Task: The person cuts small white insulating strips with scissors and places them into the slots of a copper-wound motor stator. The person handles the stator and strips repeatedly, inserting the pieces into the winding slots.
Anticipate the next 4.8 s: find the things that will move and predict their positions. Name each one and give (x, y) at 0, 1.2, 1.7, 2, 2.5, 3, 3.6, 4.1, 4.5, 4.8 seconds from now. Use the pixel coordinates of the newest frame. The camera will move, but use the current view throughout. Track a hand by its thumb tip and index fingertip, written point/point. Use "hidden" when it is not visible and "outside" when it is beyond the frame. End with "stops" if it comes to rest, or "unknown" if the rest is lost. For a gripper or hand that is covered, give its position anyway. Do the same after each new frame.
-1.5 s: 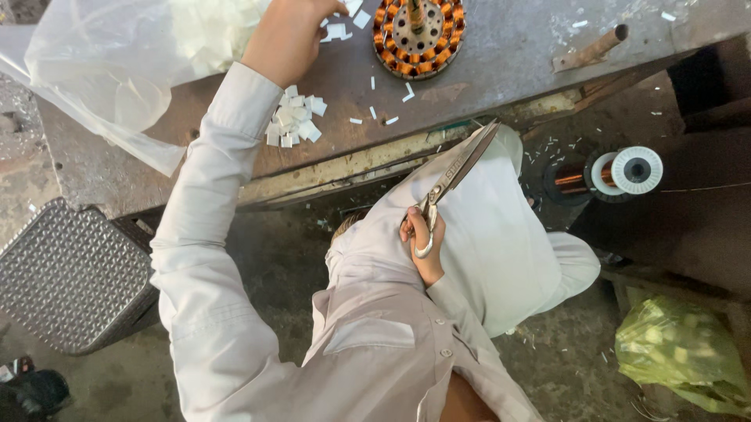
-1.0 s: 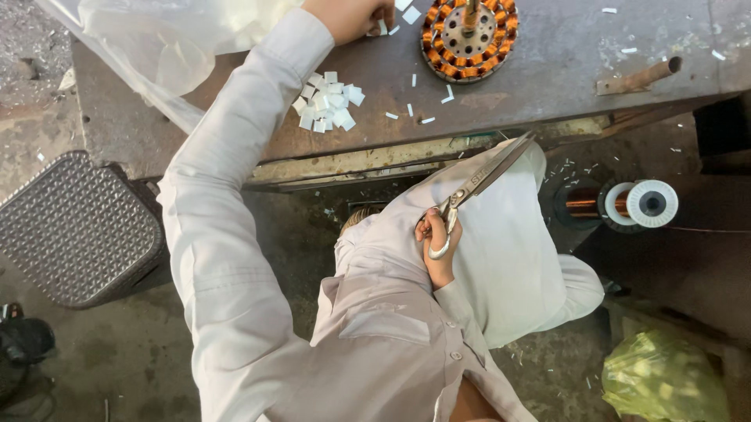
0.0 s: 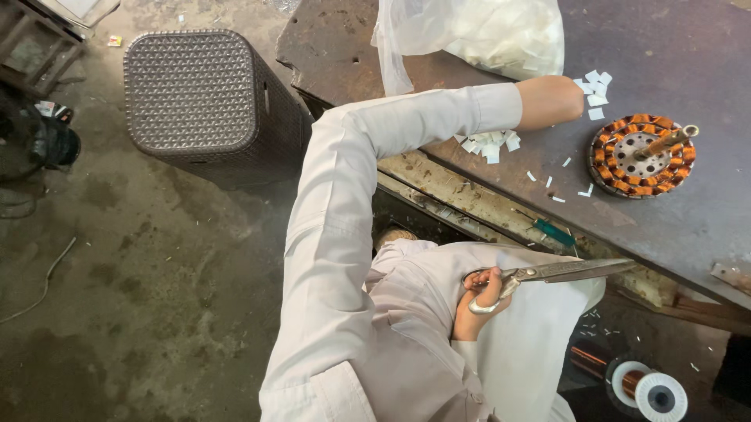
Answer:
large metal scissors: (534, 274) (483, 233) (478, 231) (487, 235) (478, 232) (486, 230) (489, 229) (485, 230) stops
left hand: (555, 110)/(555, 111) (496, 220)/(500, 213) (495, 218)/(499, 211) (492, 219)/(497, 211) (492, 220)/(497, 213) (491, 228)/(497, 221) (511, 127)/(518, 126) (503, 121)/(499, 109) (518, 105)/(520, 104) (593, 82)/(599, 66)
right hand: (498, 269)/(492, 275) (452, 252)/(471, 250) (457, 253)/(466, 260) (455, 252)/(477, 243) (459, 253)/(466, 262) (466, 253)/(470, 265) (465, 243)/(469, 261) (464, 242)/(468, 257) stops

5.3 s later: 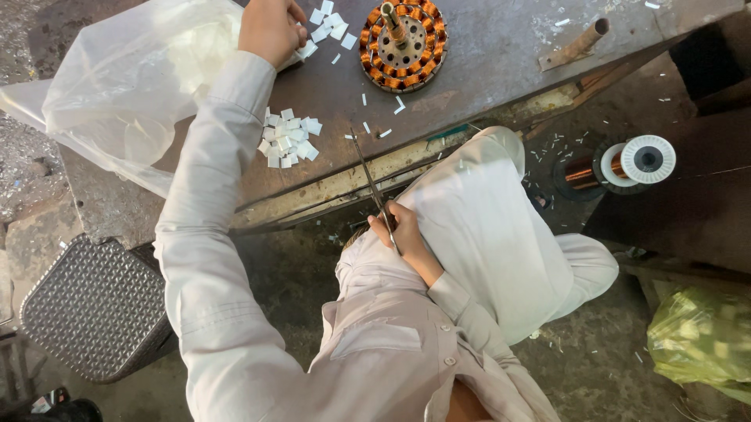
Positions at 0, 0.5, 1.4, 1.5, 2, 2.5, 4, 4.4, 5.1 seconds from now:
large metal scissors: (374, 191) (376, 192) (375, 188) (375, 188) (378, 188) (379, 189) (387, 200) stops
small white insulating piece: (306, 49) (308, 51) (305, 45) (306, 43) (313, 47) (325, 69) (379, 185) stops
left hand: (301, 27)/(301, 22) (301, 49)/(317, 40) (302, 49)/(306, 28) (302, 46)/(305, 29) (302, 45)/(309, 40) (325, 68)/(322, 66) (376, 191)/(376, 182) (380, 192)/(378, 185) (377, 193)/(374, 188)
right hand: (371, 219)/(386, 227) (371, 219)/(387, 226) (371, 217)/(387, 224) (371, 217)/(386, 224) (373, 218)/(388, 224) (372, 218)/(387, 223) (369, 233)/(383, 203) (380, 224)/(394, 225) (377, 232)/(388, 216)

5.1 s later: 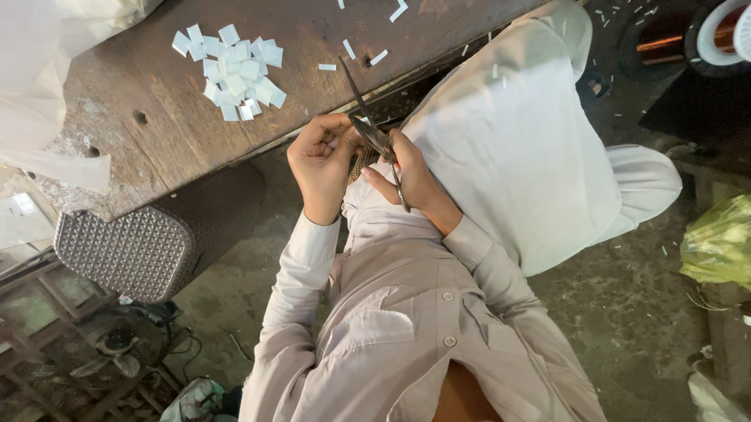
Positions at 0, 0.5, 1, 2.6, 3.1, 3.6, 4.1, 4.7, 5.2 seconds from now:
large metal scissors: (375, 136) (372, 138) (370, 137) (377, 111) (369, 111) (374, 108) (378, 103) stops
small white insulating piece: (361, 122) (358, 124) (346, 129) hidden hidden hidden hidden hidden hidden
left hand: (357, 129)/(353, 122) (355, 131)/(354, 118) (352, 135)/(349, 121) outside outside outside outside outside outside
right hand: (365, 173)/(377, 151) (366, 174)/(386, 156) (382, 164)/(397, 167) (366, 144)/(387, 145) (364, 145)/(387, 146) (364, 142)/(384, 141) stops

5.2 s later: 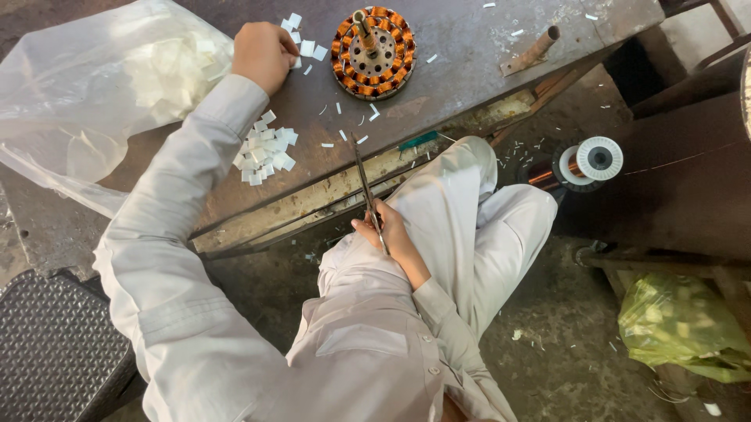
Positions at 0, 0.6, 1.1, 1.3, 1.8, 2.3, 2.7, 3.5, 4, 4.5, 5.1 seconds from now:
large metal scissors: (368, 196) (367, 194) (368, 200) (363, 200) (357, 198) (355, 202) (356, 204) (358, 203) (361, 207) (355, 210) (350, 208)
small white insulating piece: (296, 62) (293, 58) hidden hidden hidden hidden hidden (259, 53) (288, 74) (337, 192) (331, 193)
left hand: (299, 58)/(298, 48) (296, 57)/(293, 41) (277, 47)/(282, 43) (280, 54)/(278, 49) (263, 63)/(264, 63) (259, 59)/(258, 61) (257, 50)/(267, 45) (256, 48)/(263, 42) (281, 83)/(281, 76) (334, 196)/(328, 187) (330, 194)/(326, 185)
right hand: (353, 223)/(370, 223) (353, 224)/(370, 224) (352, 226)/(369, 226) (350, 227)/(367, 226) (347, 230)/(365, 227) (346, 232)/(363, 229) (345, 233)/(363, 231) (347, 233)/(365, 232) (344, 237)/(361, 229) (338, 246)/(354, 228) (337, 245)/(358, 231)

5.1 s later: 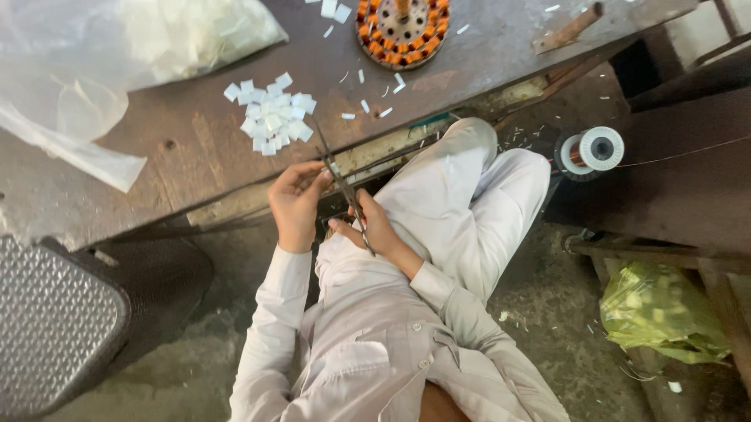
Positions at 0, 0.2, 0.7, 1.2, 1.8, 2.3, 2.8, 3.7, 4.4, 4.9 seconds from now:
large metal scissors: (345, 188) (344, 182) (343, 181) (344, 185) (341, 185) (359, 178) (361, 179) stops
left hand: (327, 172)/(323, 163) (327, 172)/(323, 162) (330, 174)/(326, 165) (330, 175)/(324, 165) (328, 171)/(322, 159) (257, 98)/(259, 92) (249, 60)/(272, 50) outside unknown
right hand: (330, 225)/(352, 212) (330, 225)/(352, 211) (331, 226)/(353, 211) (337, 221)/(357, 217) (338, 214)/(360, 224) (343, 206)/(358, 216) stops

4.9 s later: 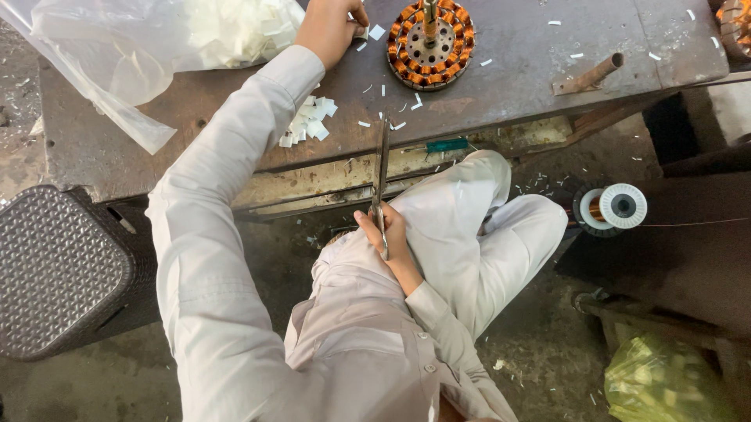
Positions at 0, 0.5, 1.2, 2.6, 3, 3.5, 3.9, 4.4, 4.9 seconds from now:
small white insulating piece: (360, 32) hidden hidden (369, 174) (378, 173) (377, 174) (376, 168) (372, 174) (371, 181)
left hand: (367, 26)/(367, 16) (352, 37)/(359, 34) (350, 82)/(353, 79) (369, 182)/(367, 176) (370, 180)/(368, 177) (372, 182)/(370, 177) (373, 179)/(369, 172) (362, 183)/(360, 177) (359, 191)/(360, 187)
right hand: (357, 215)/(373, 226) (360, 216)/(374, 223) (360, 216)/(373, 220) (358, 230)/(373, 221) (370, 228)/(382, 231) (363, 225)/(378, 221) stops

